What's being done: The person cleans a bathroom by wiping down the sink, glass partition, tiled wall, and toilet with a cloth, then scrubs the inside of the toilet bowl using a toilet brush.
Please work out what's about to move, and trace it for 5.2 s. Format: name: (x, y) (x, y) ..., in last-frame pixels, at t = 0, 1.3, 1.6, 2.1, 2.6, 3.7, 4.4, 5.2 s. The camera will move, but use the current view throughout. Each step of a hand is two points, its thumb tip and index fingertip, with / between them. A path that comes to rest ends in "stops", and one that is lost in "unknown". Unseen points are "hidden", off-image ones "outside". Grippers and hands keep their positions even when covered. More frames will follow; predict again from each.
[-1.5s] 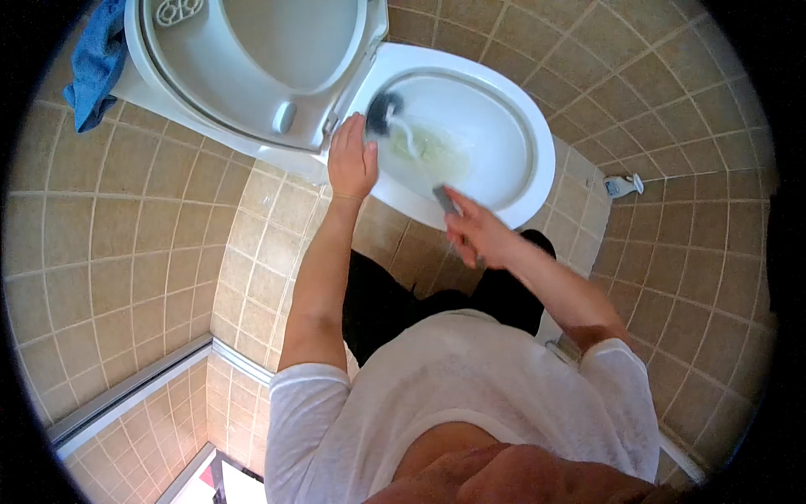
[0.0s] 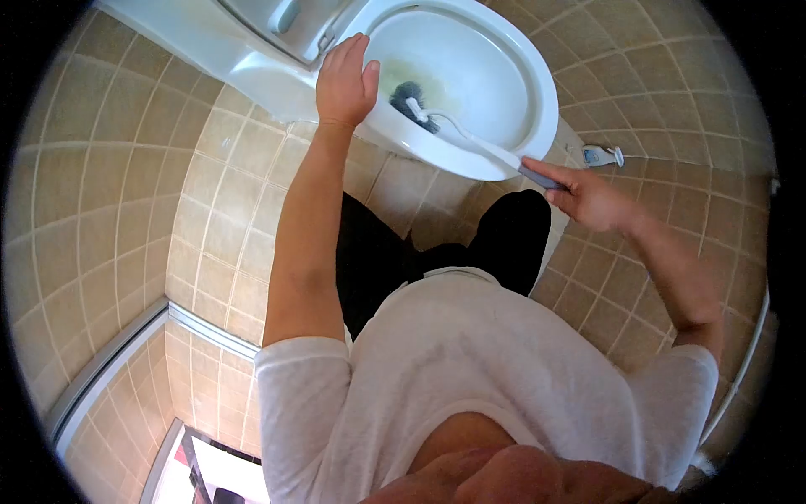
toilet brush with white and grey handle: (469, 139) (496, 106) (442, 88) (427, 98) (419, 82) (474, 83) (476, 84) (416, 89)
left hand: (374, 63)/(366, 39) (374, 65)/(367, 40) (374, 66)/(367, 41) (374, 65)/(367, 41) (375, 64)/(368, 42) (398, 66)/(386, 48) (401, 66)/(388, 48) (369, 66)/(361, 44)
right hand: (554, 197)/(527, 166) (568, 141)/(548, 128) (504, 106)/(481, 99) (469, 129)/(448, 106) (454, 89)/(456, 90) (501, 93)/(495, 81) (492, 93)/(483, 85) (460, 103)/(439, 92)

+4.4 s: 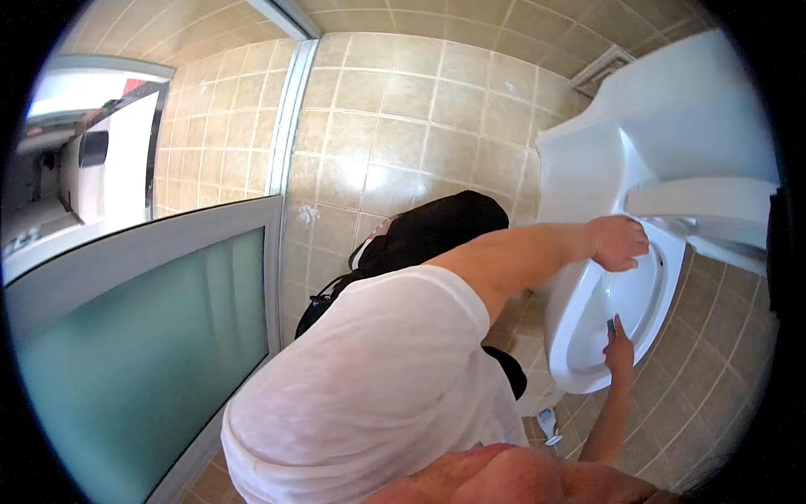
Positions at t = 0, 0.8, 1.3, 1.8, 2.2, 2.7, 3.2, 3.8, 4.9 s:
toilet brush with white and grey handle: (611, 315) (601, 269) (609, 338) (594, 353) (591, 347) (588, 331) (593, 299) (596, 326) (599, 336)
left hand: (631, 268)/(641, 253) (630, 242)/(645, 233) (630, 243)/(645, 236) (634, 247)/(649, 239) (635, 248)/(649, 239) (634, 247)/(648, 239) (631, 244)/(646, 237) (626, 247)/(641, 235) unknown
right hand: (607, 331)/(610, 320) (597, 308)/(600, 288) (608, 381)/(608, 374) (590, 400)/(595, 383) (586, 395)/(593, 377) (580, 376)/(589, 357) (577, 348)/(588, 330) (573, 372)/(588, 357) (555, 378)/(569, 371)

